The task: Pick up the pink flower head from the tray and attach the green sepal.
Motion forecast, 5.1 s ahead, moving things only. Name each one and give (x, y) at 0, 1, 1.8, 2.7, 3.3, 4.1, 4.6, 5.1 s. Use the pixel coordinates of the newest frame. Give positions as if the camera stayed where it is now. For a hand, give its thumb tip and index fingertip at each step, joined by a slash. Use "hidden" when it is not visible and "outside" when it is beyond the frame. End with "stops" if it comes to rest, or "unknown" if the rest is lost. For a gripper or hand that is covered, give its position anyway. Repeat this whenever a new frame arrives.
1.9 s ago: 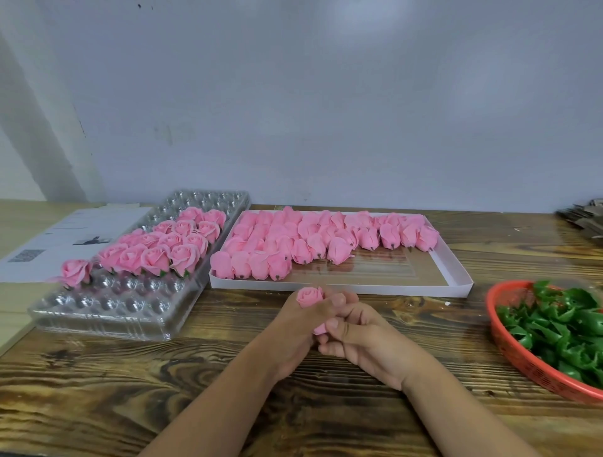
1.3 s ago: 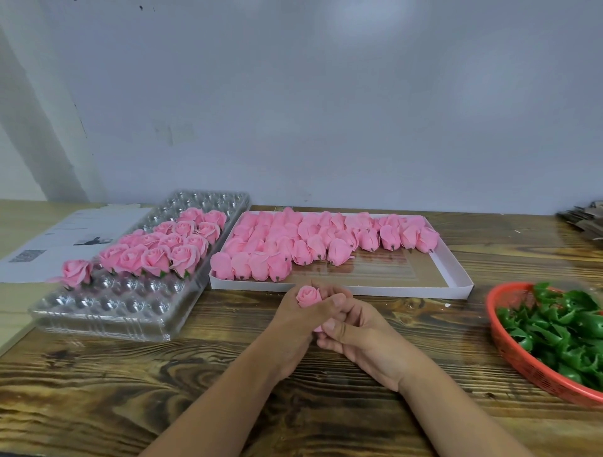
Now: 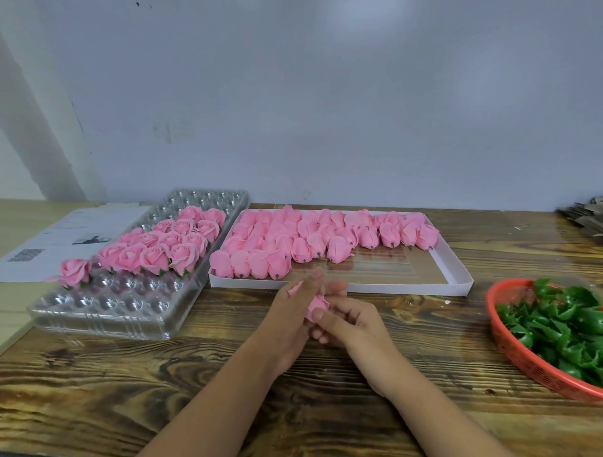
pink rose head: (311, 301) (334, 300) (337, 303) (327, 294) (328, 296) (327, 296) (330, 297) (331, 293)
green plastic sepal: hidden hidden hidden hidden hidden (558, 291) (440, 273) (358, 282)
left hand: (322, 262)/(343, 284) (336, 309)/(334, 291) (340, 310)/(343, 291) (328, 295)/(329, 281) (329, 298)/(329, 286) (328, 297)/(327, 283) (332, 297)/(333, 283) (332, 294)/(334, 281)
right hand: (312, 312)/(302, 310) (342, 297)/(337, 306) (341, 294)/(337, 305) (511, 316)/(508, 316) (539, 329)/(546, 334) (577, 294)/(573, 280) (430, 282)/(425, 267) (351, 295)/(357, 274)

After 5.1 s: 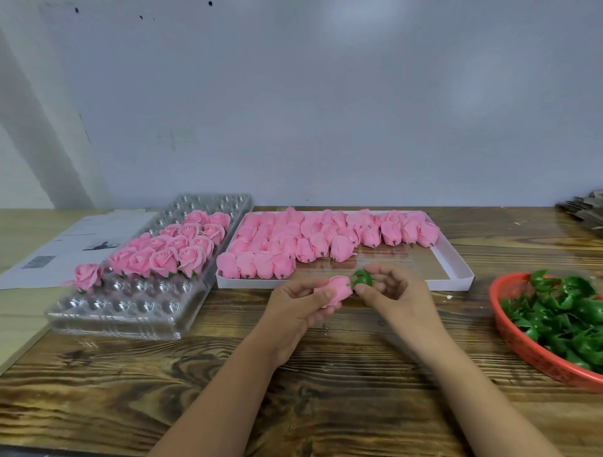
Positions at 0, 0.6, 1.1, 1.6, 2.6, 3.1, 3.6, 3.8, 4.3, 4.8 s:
pink rose head: (335, 290) (336, 292) (335, 291) (334, 294) (339, 303) (341, 310) (339, 311) (340, 312) (343, 291) (324, 304)
green plastic sepal: (361, 279) (355, 283) (354, 283) (351, 288) (351, 301) (354, 308) (353, 308) (355, 312) (358, 304) hidden
left hand: (336, 291)/(338, 278) (340, 293)/(342, 282) (338, 291)/(342, 281) (342, 293)/(343, 282) (349, 302)/(347, 293) (354, 306)/(351, 300) (349, 307)/(347, 302) (349, 308)/(347, 302) (361, 309)/(349, 276) (361, 301)/(370, 297)
right hand: (354, 291)/(360, 271) (349, 296)/(352, 272) (350, 297)/(351, 274) (349, 301)/(348, 279) (359, 302)/(358, 300) (371, 325)/(362, 313) (358, 320)/(350, 291) (350, 327)/(343, 297) (347, 310)/(337, 284) (329, 331)/(316, 323)

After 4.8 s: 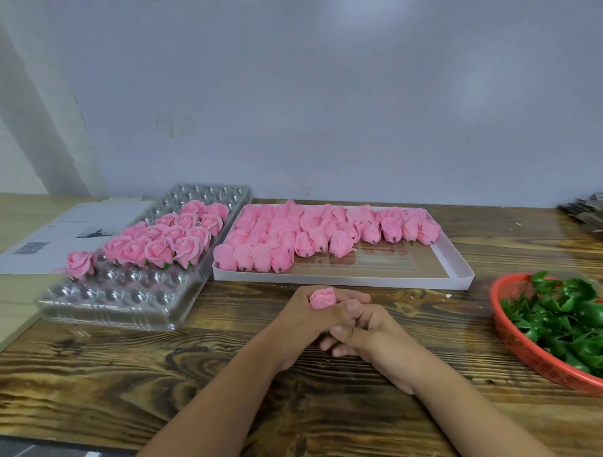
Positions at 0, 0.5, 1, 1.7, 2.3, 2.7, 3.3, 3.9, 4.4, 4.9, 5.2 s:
pink rose head: (323, 300) (326, 296) (327, 302) (330, 303) (340, 295) (328, 308) (329, 298) (341, 293) (344, 288) (342, 286) (333, 281)
left hand: (361, 297)/(370, 293) (359, 290)/(366, 290) (351, 291)/(356, 290) (349, 288)/(357, 283) (367, 310)/(354, 265) (351, 292)/(363, 288) (352, 287)/(345, 255) (366, 316)/(349, 261) (354, 310)/(337, 261) (348, 305)/(332, 265) (342, 299)/(327, 264)
right hand: (327, 327)/(314, 319) (325, 321)/(317, 302) (319, 324)/(312, 311) (323, 323)/(320, 312) (337, 314)/(328, 316) (324, 328)/(320, 320) (326, 322)/(314, 306) (338, 315)/(331, 302) (340, 312)/(337, 292) (335, 313)/(331, 294) (348, 321)/(342, 291)

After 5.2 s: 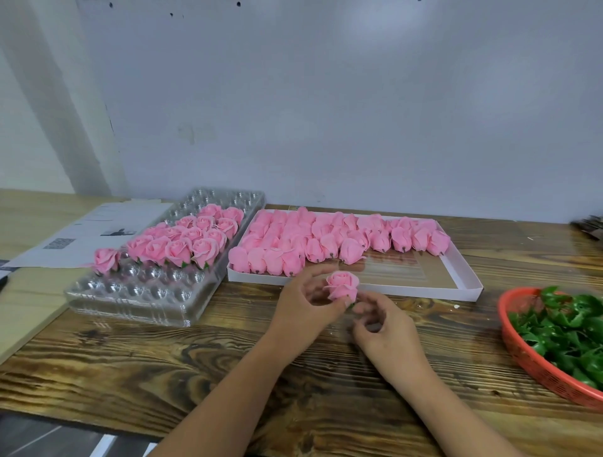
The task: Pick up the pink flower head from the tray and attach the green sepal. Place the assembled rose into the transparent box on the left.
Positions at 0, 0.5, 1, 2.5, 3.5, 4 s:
pink rose head: (343, 285) (134, 239) (117, 259) (121, 259) (149, 262) (147, 263)
left hand: (351, 303)/(338, 269) (152, 248)/(132, 230) (131, 271)/(114, 262) (137, 265)/(113, 258) (161, 267)/(139, 254) (160, 272)/(143, 256)

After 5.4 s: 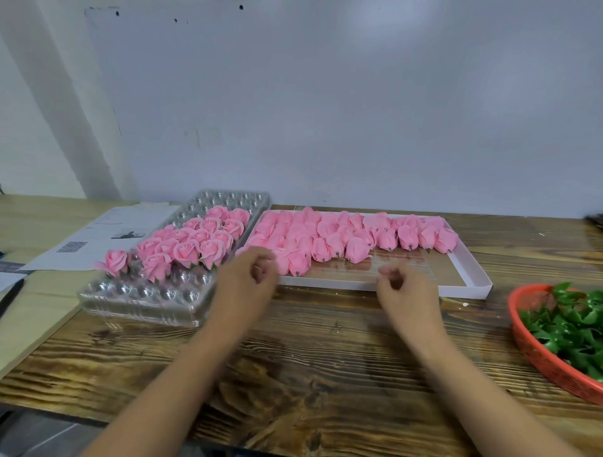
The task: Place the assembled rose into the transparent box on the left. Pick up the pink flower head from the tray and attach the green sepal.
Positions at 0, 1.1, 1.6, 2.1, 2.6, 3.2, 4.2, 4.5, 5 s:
pink rose head: (357, 250) (353, 244) (356, 246) (355, 270) (360, 276) (354, 282) (340, 283) (337, 284) (327, 291)
left hand: (273, 266)/(278, 262) (326, 297)/(328, 300) (325, 295)/(328, 298) (343, 283)/(347, 278) (336, 285)/(333, 281) (349, 283)/(350, 272) (354, 287)/(358, 294) (352, 292)/(354, 282) (365, 296)/(367, 292)
right hand: (381, 277)/(374, 270) (349, 248)/(360, 252) (357, 254)/(363, 254) (356, 282)/(348, 278) (357, 287)/(352, 277) (355, 292)/(344, 289) (350, 289)/(336, 295) (343, 301)/(342, 282) (335, 315)/(321, 306)

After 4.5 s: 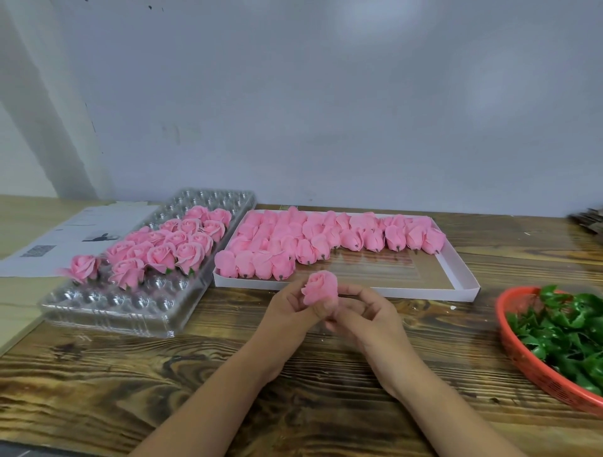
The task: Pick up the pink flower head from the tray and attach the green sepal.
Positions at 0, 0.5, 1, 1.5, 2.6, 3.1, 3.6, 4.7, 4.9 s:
pink rose head: (320, 290) (308, 299) (306, 307) (305, 311) (304, 311) (320, 300) (327, 313) (318, 297) (319, 299)
left hand: (335, 299)/(338, 287) (348, 305)/(351, 298) (341, 289)/(350, 294) (335, 285)/(350, 296) (324, 275)/(344, 289) (334, 293)/(338, 288) (331, 323)/(335, 300) (321, 301)/(319, 285) (317, 302)/(320, 287)
right hand: (326, 308)/(326, 287) (316, 325)/(303, 315) (306, 334)/(296, 318) (309, 328)/(300, 333) (310, 311)/(302, 325) (326, 309)/(318, 296) (336, 313)/(326, 307) (455, 295)/(442, 289) (564, 300)/(556, 278)

